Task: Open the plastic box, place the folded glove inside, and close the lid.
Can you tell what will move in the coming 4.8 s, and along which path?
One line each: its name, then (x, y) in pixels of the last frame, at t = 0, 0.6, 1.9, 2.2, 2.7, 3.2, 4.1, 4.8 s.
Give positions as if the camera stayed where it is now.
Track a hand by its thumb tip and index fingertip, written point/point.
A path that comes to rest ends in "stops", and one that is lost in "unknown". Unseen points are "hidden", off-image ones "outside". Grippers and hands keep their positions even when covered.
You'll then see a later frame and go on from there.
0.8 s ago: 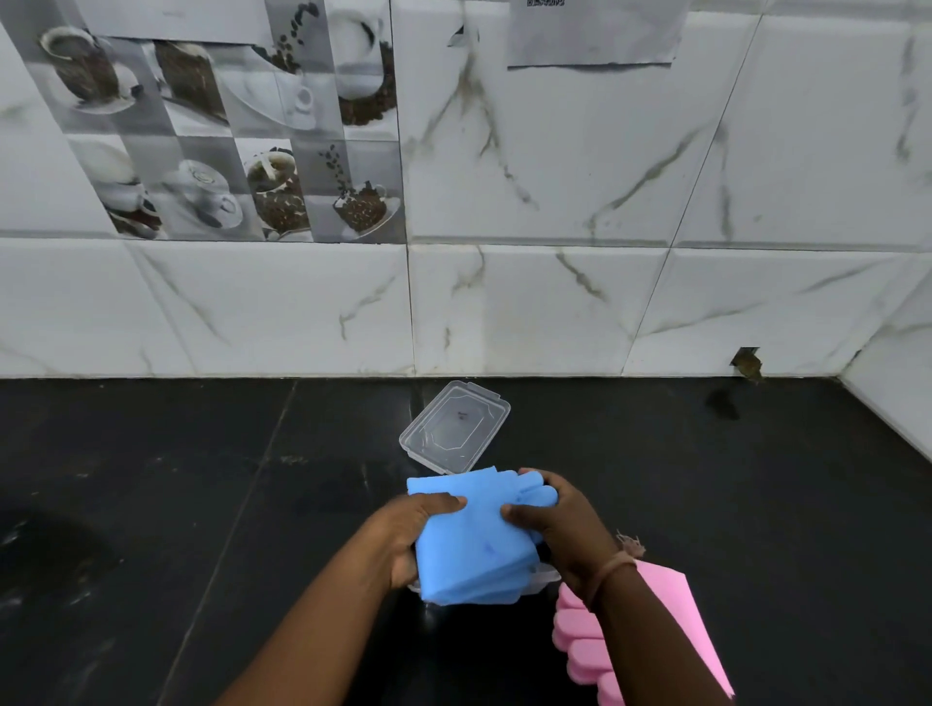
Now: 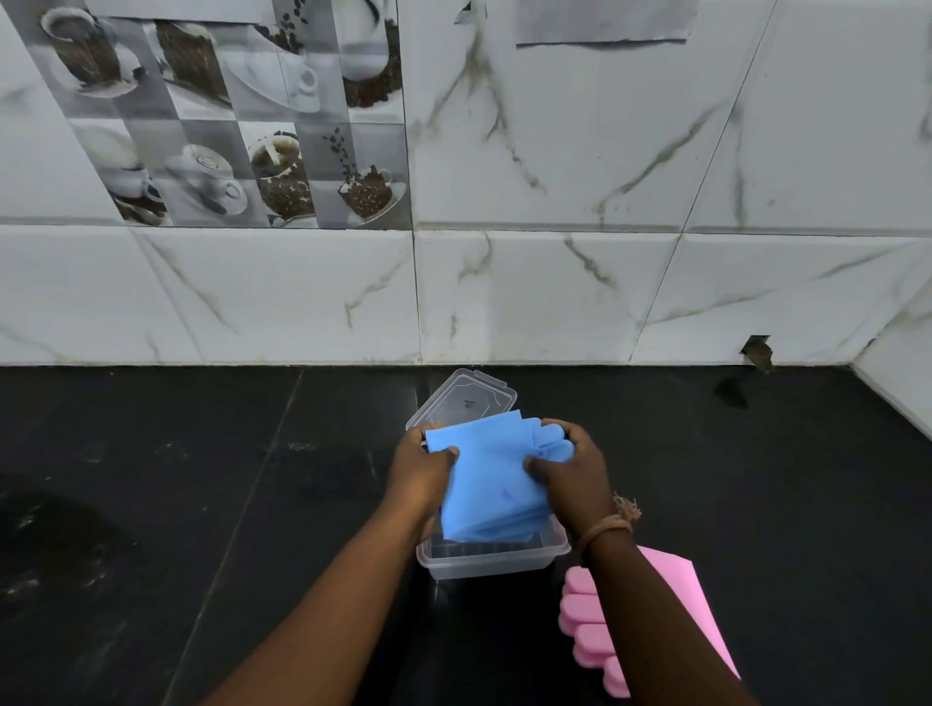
blue rubber gloves: (492, 476) (484, 516) (478, 511) (484, 510) (522, 488) (521, 494) (521, 494) hidden
pink rubber gloves: (652, 619) (652, 619) (652, 619) (652, 619) (638, 618) (655, 584) (521, 471) (483, 496)
left hand: (451, 457)/(449, 442) (448, 490)/(440, 478) (468, 550)/(459, 504) (476, 554)/(462, 496) (464, 479)/(475, 468) (607, 539)/(612, 553) (506, 459)/(511, 449) (474, 477)/(460, 448)
right hand: (533, 468)/(541, 432) (516, 507)/(524, 451) (503, 526)/(497, 489) (502, 527)/(500, 478) (668, 557)/(677, 556) (668, 574)/(677, 559) (543, 459)/(548, 450) (511, 474)/(538, 455)

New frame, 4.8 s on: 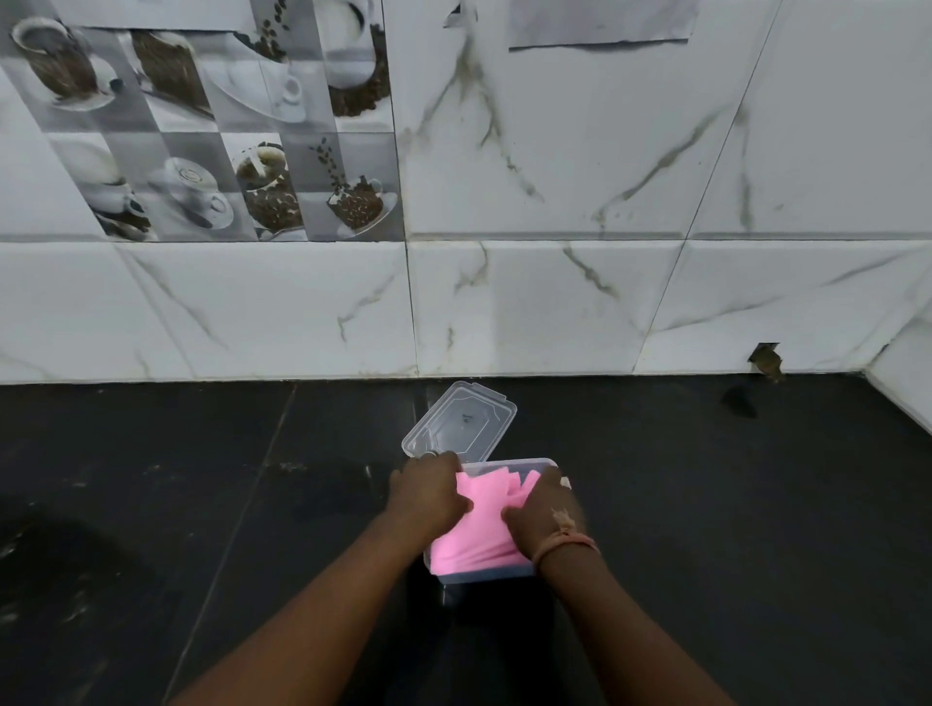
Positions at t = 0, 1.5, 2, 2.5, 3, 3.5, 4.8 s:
pink rubber gloves: (481, 521) (492, 515) (493, 522) (507, 518) stops
clear plastic lid: (460, 424) (460, 424) (460, 424) (462, 423) (467, 416) (511, 467) (509, 512)
left hand: (471, 501)/(456, 469) (478, 535)/(481, 479) (474, 542)/(479, 490) (424, 453)/(423, 457) (406, 404)/(419, 418) (453, 463)/(469, 450) (453, 498)/(446, 493)
right hand: (510, 497)/(539, 476) (520, 534)/(494, 475) (506, 552)/(500, 491) (505, 419)/(516, 420) (507, 353)/(511, 397) (575, 468)/(570, 434) (567, 485)/(559, 452)

